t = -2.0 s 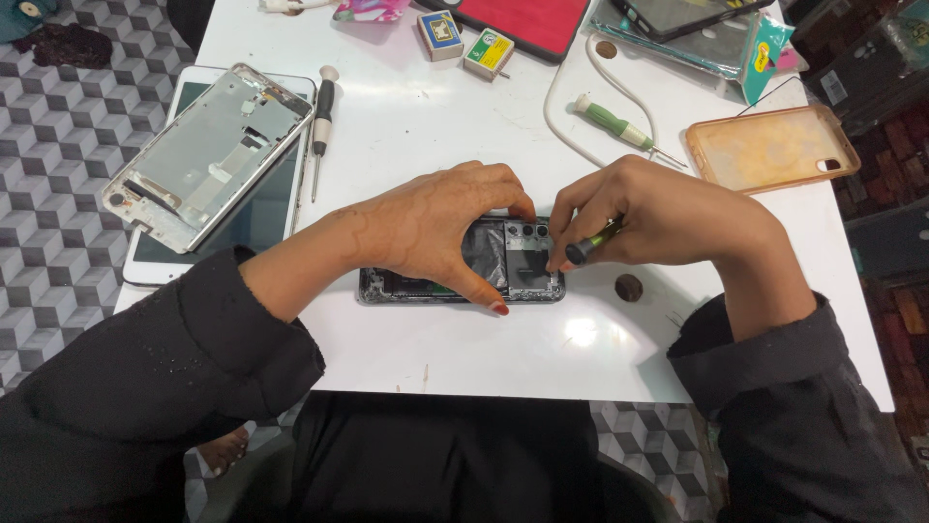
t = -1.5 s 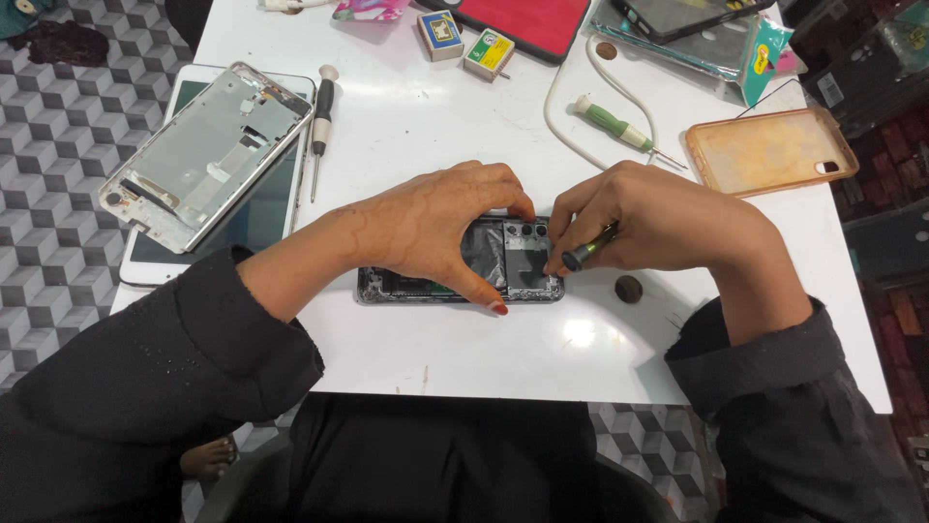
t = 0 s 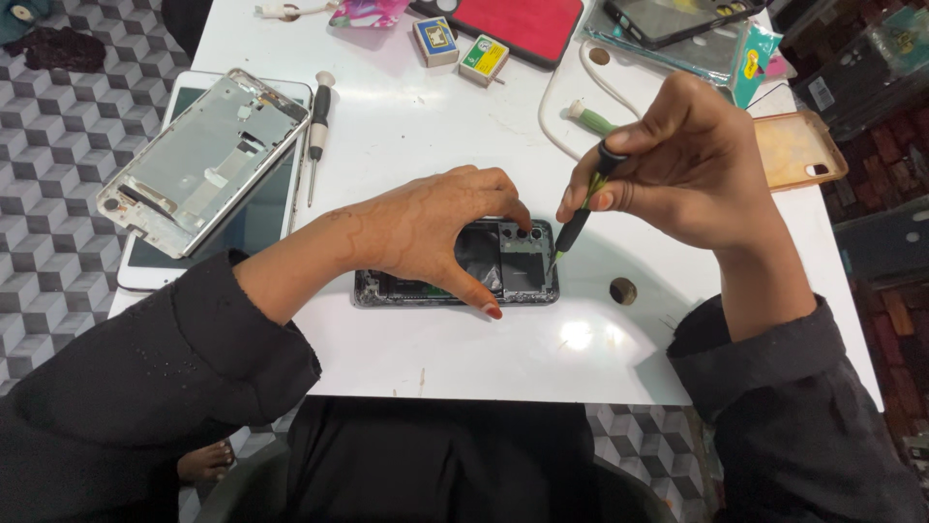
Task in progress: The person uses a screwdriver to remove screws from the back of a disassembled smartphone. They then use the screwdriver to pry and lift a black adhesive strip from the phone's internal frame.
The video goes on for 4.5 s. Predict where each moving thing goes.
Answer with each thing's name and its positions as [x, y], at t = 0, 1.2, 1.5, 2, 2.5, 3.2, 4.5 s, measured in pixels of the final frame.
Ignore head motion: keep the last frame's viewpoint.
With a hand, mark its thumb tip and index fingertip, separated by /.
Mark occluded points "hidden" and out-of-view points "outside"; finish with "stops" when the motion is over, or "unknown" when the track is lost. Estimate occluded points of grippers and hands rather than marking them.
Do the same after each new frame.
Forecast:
black and green screwdriver: [585, 208] [593, 224] [587, 215] [585, 217] [579, 214] [587, 225] [590, 243]
left hand: [491, 321]/[520, 231] [401, 138]/[395, 136] [393, 133]/[391, 132] [401, 124]/[399, 121] [427, 136]/[390, 148] [425, 151]/[395, 143] [458, 266]/[446, 250]
right hand: [599, 184]/[637, 153] [606, 220]/[674, 185] [609, 207]/[679, 177] [606, 199]/[683, 179] [599, 203]/[636, 182] [606, 219]/[645, 190] [606, 247]/[631, 220]

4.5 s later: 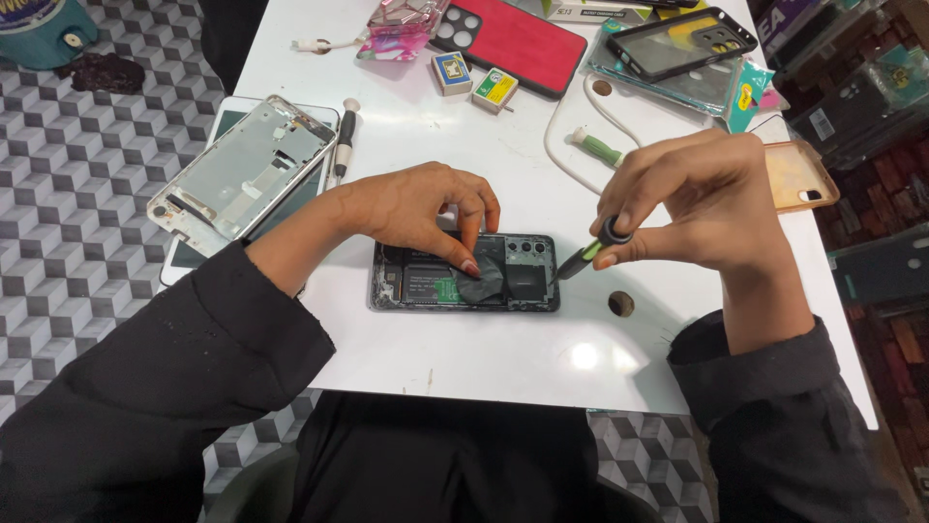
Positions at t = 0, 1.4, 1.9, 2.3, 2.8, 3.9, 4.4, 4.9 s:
black and green screwdriver: [589, 251] [592, 230] [600, 237] [599, 236] [614, 213] [573, 226] [565, 259] [550, 226]
left hand: [468, 275]/[457, 260] [475, 256]/[462, 231] [476, 253]/[463, 231] [475, 253]/[462, 230] [475, 254]/[462, 230] [497, 249]/[492, 230] [496, 257]/[495, 238] [513, 239]/[516, 225]
right hand: [604, 255]/[626, 230] [601, 254]/[657, 189] [614, 241]/[676, 202] [611, 235]/[677, 195] [591, 188]/[664, 163] [518, 252]/[525, 209] [515, 239]/[507, 229] [536, 225]/[527, 203]

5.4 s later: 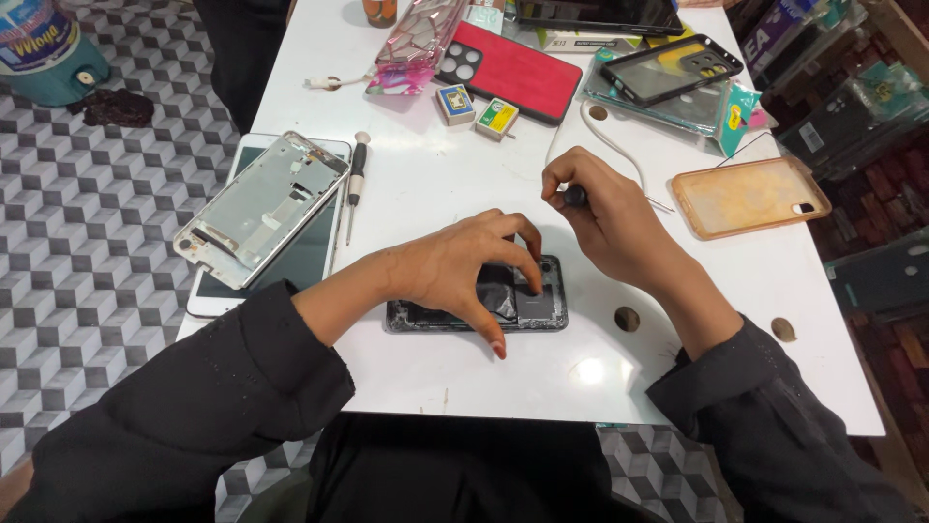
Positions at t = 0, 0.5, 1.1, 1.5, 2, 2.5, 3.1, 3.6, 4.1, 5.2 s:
black and green screwdriver: [575, 198] [573, 200] [576, 197] [575, 199] [578, 216] [577, 215] [579, 216] [586, 214] stops
right hand: [558, 204]/[552, 191] [557, 215]/[553, 199] [570, 208]/[558, 191] [562, 212]/[558, 194] [548, 233]/[547, 219] [545, 230]/[546, 218] [545, 232]/[544, 224] [547, 240]/[545, 234] stops

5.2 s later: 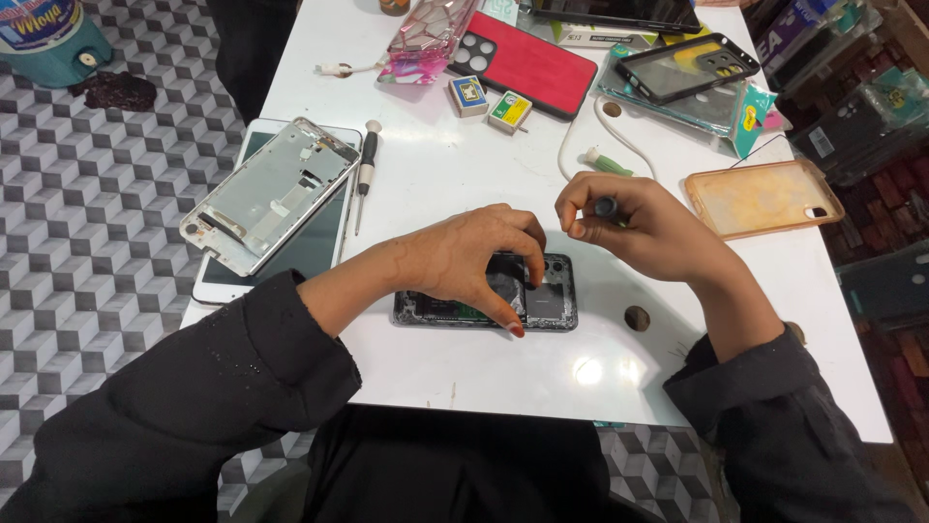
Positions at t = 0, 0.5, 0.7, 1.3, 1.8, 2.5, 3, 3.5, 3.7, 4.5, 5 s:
black and green screwdriver: [608, 211] [642, 209] [640, 211] [643, 209] [622, 236] [574, 282] [569, 286] [571, 284] [571, 283] stops
left hand: [515, 339]/[526, 289] [513, 339]/[525, 289] [514, 339]/[526, 289] [514, 339]/[525, 288] [515, 338]/[533, 276] [505, 345]/[530, 258] stops
right hand: [567, 235]/[566, 231] [592, 230]/[601, 226] [589, 234]/[597, 230] [592, 223]/[598, 226] [585, 273]/[574, 266] [552, 320]/[529, 311] [548, 326]/[524, 313] [546, 324]/[523, 312] [543, 324]/[527, 314] [535, 319]/[528, 304] [537, 321]/[530, 304]

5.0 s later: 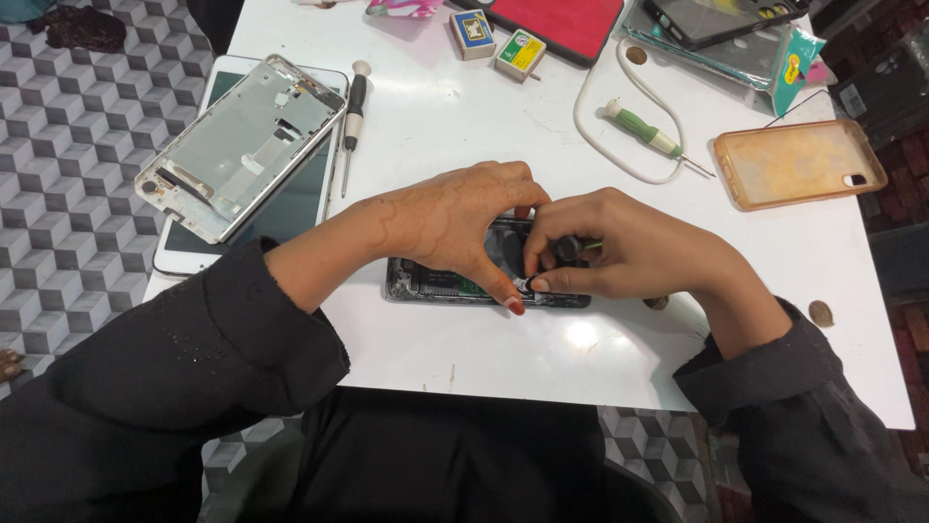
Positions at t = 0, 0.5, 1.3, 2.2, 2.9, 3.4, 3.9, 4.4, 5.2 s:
black and green screwdriver: [579, 248] [580, 249] [609, 213] [631, 249] [624, 255] [567, 272] [557, 260] [599, 281] [568, 303]
left hand: [511, 321]/[538, 224] [511, 320]/[537, 225] [514, 321]/[542, 221] [513, 323]/[544, 230] [512, 325]/[543, 231] [535, 318]/[565, 249] [530, 311]/[545, 269] [522, 323]/[533, 284] [514, 312]/[522, 302]
right hand: [544, 295]/[538, 276] [542, 296]/[536, 276] [571, 234]/[576, 234] [748, 162]/[687, 249] [730, 173]/[672, 257] [596, 254]/[572, 263] [565, 261]/[573, 213] [560, 319]/[657, 243] [540, 346]/[587, 302]

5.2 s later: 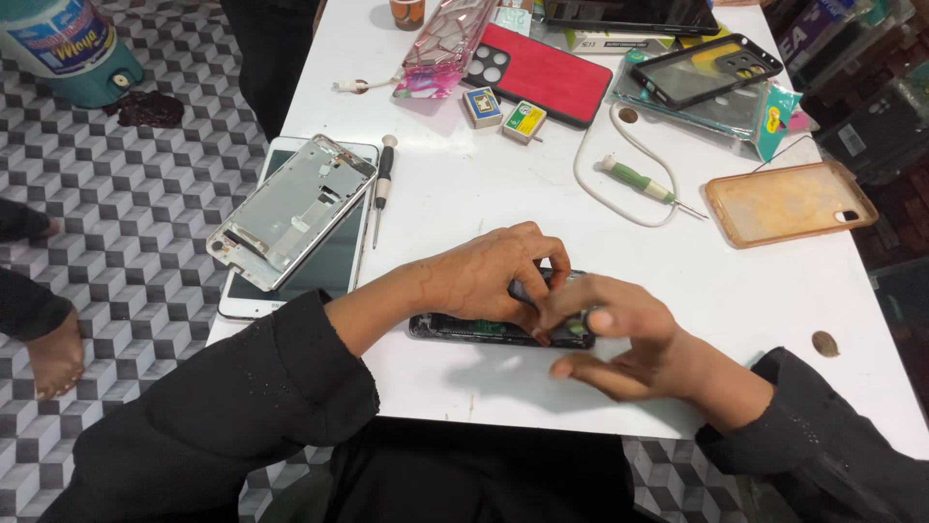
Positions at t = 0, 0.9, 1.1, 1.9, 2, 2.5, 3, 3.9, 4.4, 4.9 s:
black and green screwdriver: [575, 323] [560, 319] [566, 313] [578, 302] [578, 302] [579, 308] [578, 297] [627, 248] [621, 248] [601, 251]
black smartphone with back removed: [502, 307] [498, 304] [500, 303] [500, 307] [499, 307] [500, 307] [500, 305] [501, 303] [504, 301] [494, 282]
left hand: [532, 340]/[540, 330] [534, 348]/[536, 324] [535, 347]/[541, 325] [536, 349]/[543, 330] [536, 350]/[543, 330] [535, 347]/[540, 330] [535, 345]/[541, 329] [506, 367]/[555, 302] [528, 346]/[584, 251] [548, 272]/[500, 183]
right hand: [555, 366]/[586, 317] [546, 338]/[572, 294] [544, 355]/[581, 288] [573, 314]/[608, 267] [568, 321]/[611, 264] [576, 330]/[606, 283] [574, 313]/[604, 268] [612, 247]/[683, 213] [607, 238]/[665, 202] [588, 243]/[647, 213]

